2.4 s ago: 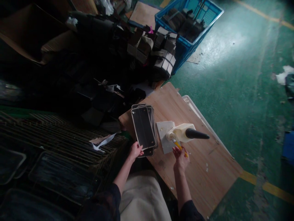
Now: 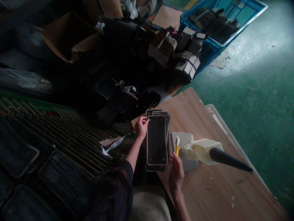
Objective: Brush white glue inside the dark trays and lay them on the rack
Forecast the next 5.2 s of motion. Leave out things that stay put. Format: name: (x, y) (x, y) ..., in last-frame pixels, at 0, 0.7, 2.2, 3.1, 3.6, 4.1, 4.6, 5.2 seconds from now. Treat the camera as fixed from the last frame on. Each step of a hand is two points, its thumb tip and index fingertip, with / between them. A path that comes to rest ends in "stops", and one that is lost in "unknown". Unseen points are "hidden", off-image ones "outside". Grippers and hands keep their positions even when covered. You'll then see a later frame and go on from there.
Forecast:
yellow-handled glue brush: (177, 149) (174, 147) stops
left hand: (147, 121)/(147, 120) (149, 120)/(149, 121) (149, 120)/(147, 119) (149, 120)/(147, 120) (151, 118)/(148, 119) (151, 119)/(148, 118) (151, 118)/(148, 118) (141, 127)/(142, 131)
right hand: (173, 162)/(173, 154) (167, 159)/(166, 150) stops

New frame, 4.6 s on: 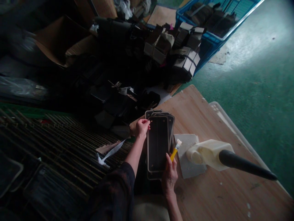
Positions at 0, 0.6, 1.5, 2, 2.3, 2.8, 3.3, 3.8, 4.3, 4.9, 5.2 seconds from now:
yellow-handled glue brush: (175, 152) (175, 152) (166, 130) (164, 157) (163, 183) (162, 127) (159, 137) (151, 157) (160, 138) (154, 175) (155, 175)
left hand: (150, 120)/(148, 121) (140, 130)/(141, 135) (148, 173)/(148, 177) (151, 166)/(149, 174) stops
right hand: (169, 164)/(167, 154) (170, 166)/(167, 155) (169, 140)/(165, 133) (170, 170)/(163, 162) (170, 193)/(164, 188) (164, 135)/(162, 131) (162, 145)/(159, 141) (156, 167)/(152, 164) (166, 143)/(163, 140) (161, 187)/(154, 183) (162, 185)/(157, 180)

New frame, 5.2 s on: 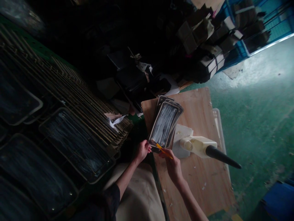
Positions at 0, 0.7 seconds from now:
yellow-handled glue brush: (160, 148) (165, 137)
right hand: (165, 155)/(161, 151) (170, 139)/(167, 137)

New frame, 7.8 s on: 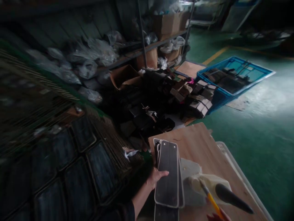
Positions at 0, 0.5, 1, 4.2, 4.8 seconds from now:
stack of dark trays: (168, 175) (101, 194) (102, 183) (104, 180) (104, 180)
dark tray with light rim: (167, 173) (102, 193) (104, 174) (106, 172) (106, 172)
left hand: (171, 174)/(169, 167) (70, 215)/(90, 184) (79, 195)/(79, 185) outside unknown

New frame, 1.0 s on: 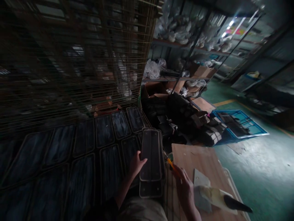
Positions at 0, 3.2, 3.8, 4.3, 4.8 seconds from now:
yellow-handled glue brush: (171, 163) hidden hidden hidden (160, 148)
left hand: (146, 159)/(145, 153) (97, 121)/(97, 124) outside outside unknown

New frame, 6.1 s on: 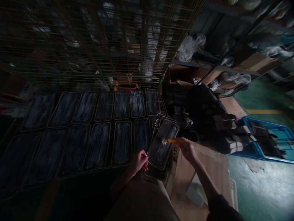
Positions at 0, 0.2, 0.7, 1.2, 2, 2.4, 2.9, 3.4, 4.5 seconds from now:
yellow-handled glue brush: (172, 141) (178, 127) (169, 138) (154, 159) (166, 166) (169, 164) (176, 131) (171, 140) (168, 164)
right hand: (178, 143)/(174, 140) (180, 131)/(177, 127) (173, 143)/(168, 139) (159, 166)/(154, 162) (175, 170)/(172, 167) (178, 164)/(176, 161) (178, 137)/(176, 134) (175, 148)/(173, 145) (175, 169)/(172, 166)

